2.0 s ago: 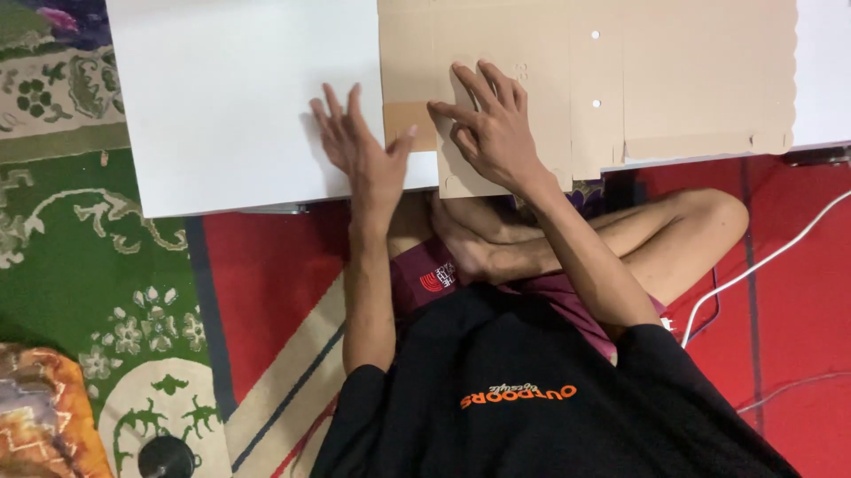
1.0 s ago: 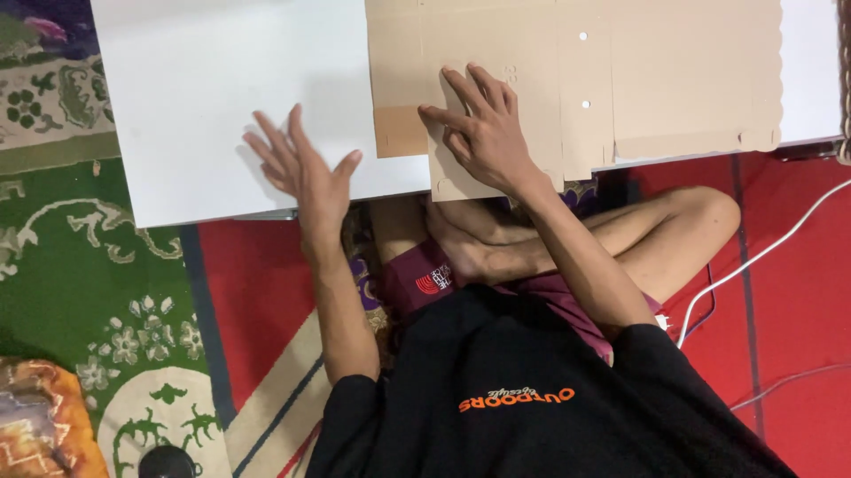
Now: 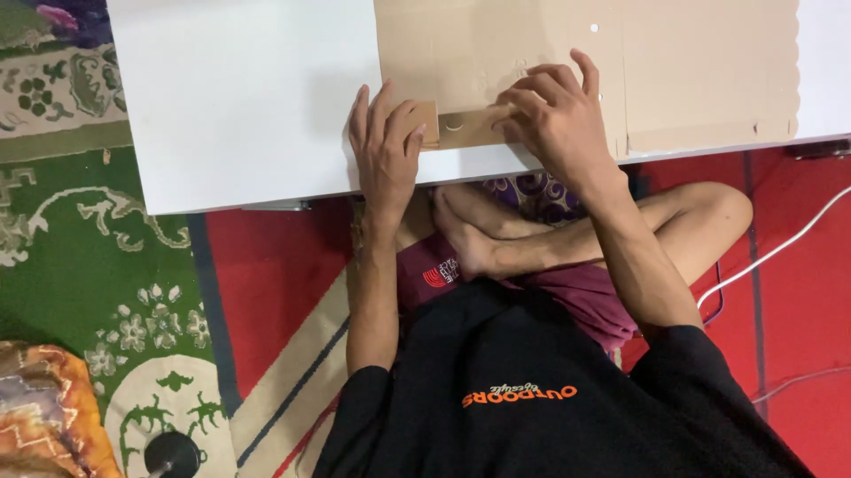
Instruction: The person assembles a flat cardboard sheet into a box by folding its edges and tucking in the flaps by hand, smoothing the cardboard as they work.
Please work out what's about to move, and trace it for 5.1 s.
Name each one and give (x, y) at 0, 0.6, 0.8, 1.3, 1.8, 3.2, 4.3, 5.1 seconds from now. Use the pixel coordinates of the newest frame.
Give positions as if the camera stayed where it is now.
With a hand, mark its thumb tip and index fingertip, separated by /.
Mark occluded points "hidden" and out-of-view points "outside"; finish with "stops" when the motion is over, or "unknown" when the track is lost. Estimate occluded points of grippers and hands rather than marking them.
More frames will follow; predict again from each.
left hand: (422, 126)/(412, 105) (439, 126)/(414, 105) (444, 134)/(411, 104) (417, 135)/(357, 88) (394, 122)/(327, 82) (436, 139)/(369, 85) (438, 127)/(435, 109) (433, 155)/(438, 131)
right hand: (496, 121)/(505, 100) (430, 106)/(444, 98) (425, 102)/(458, 89) (422, 103)/(456, 94) (425, 104)/(460, 94) (425, 103)/(459, 90) (443, 89)/(457, 99) (457, 157)/(472, 131)

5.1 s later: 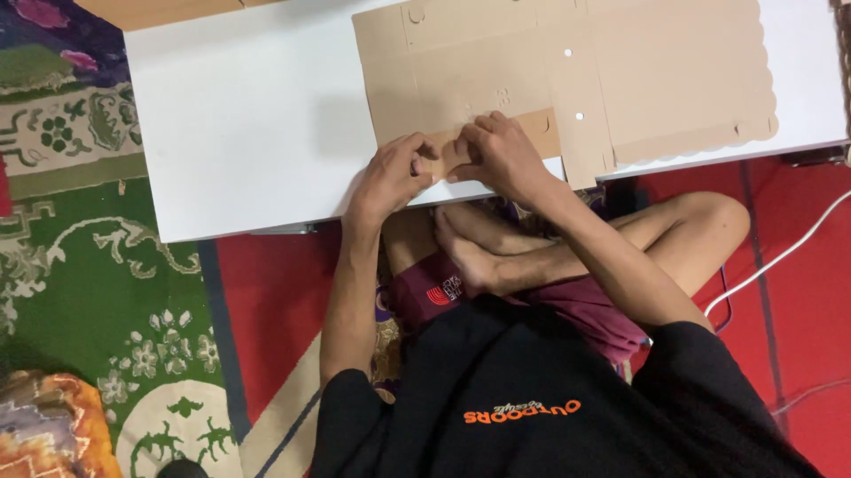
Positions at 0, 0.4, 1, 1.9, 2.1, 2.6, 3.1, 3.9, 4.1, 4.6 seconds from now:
right hand: (453, 179)/(466, 154) (549, 159)/(572, 140) (444, 171)/(475, 154) (527, 168)/(552, 149) (549, 159)/(582, 147) (455, 168)/(462, 148) (442, 179)/(455, 149) (551, 154)/(580, 141) (554, 154)/(577, 148) (483, 162)/(482, 155)

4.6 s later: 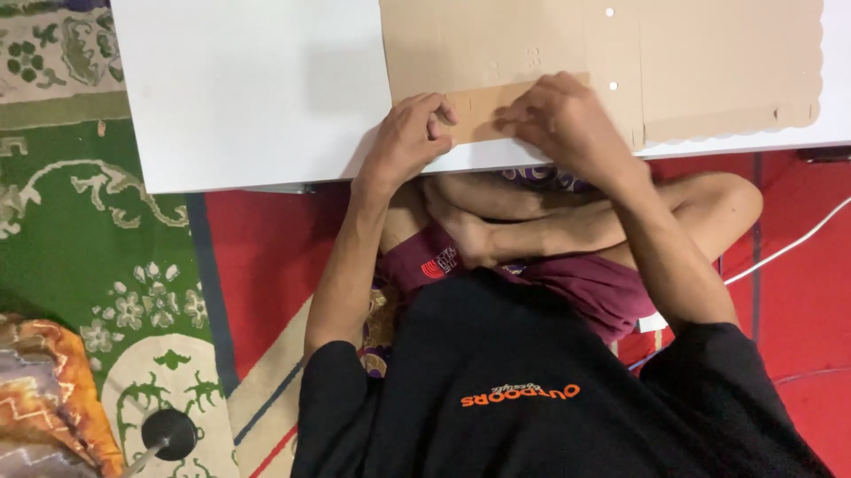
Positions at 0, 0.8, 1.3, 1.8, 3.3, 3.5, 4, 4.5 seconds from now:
left hand: (438, 139)/(450, 126) (458, 141)/(453, 127) (446, 141)/(452, 128) (446, 136)/(452, 128) (448, 144)/(450, 127) (443, 141)/(445, 124) (450, 144)/(447, 125) (450, 141)/(451, 123)
right hand: (506, 127)/(506, 119) (469, 143)/(490, 125) (585, 132)/(623, 113) (472, 138)/(492, 125) (496, 138)/(514, 121) (571, 128)/(598, 117) (495, 137)/(509, 123) (513, 129)/(527, 118)

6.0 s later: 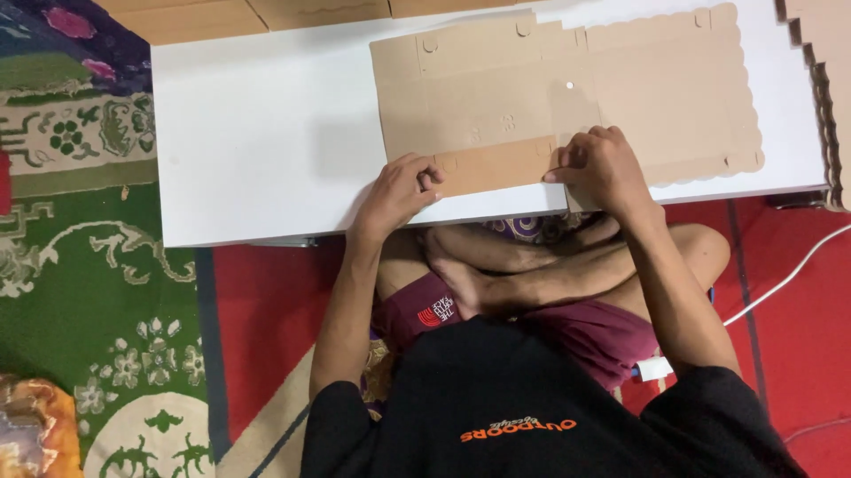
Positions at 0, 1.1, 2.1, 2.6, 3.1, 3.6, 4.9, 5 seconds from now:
right hand: (551, 178)/(568, 168) (501, 187)/(515, 175) (456, 192)/(470, 180) (547, 180)/(565, 168) (475, 190)/(483, 184) (502, 183)/(515, 178) (538, 182)/(552, 173) (550, 180)/(565, 169)

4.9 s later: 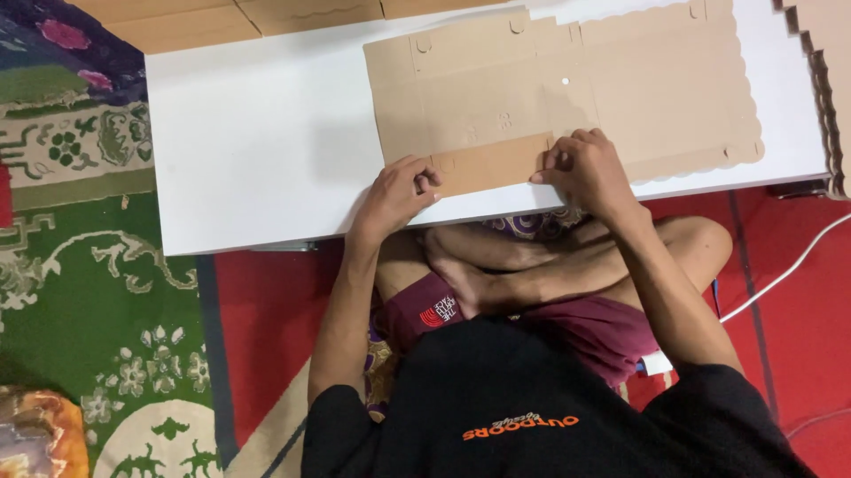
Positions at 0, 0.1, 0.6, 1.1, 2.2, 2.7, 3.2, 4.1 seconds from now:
right hand: (536, 181)/(550, 170) (548, 178)/(563, 166) (457, 194)/(467, 185) (532, 173)/(544, 164) (465, 190)/(476, 181) (559, 176)/(567, 165) (456, 189)/(469, 179) (531, 168)/(540, 157)

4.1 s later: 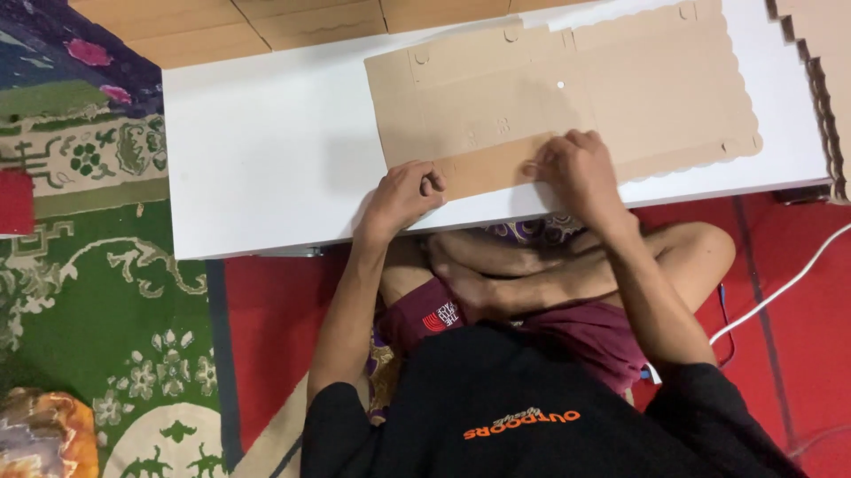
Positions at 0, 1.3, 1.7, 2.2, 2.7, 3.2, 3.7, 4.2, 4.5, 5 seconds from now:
right hand: (531, 173)/(540, 163) (464, 198)/(474, 184) (553, 187)/(571, 173) (447, 199)/(460, 189) (495, 190)/(511, 184) (532, 184)/(540, 169) (464, 197)/(477, 182) (555, 188)/(578, 174) (502, 187)/(516, 176) (460, 198)/(471, 189)

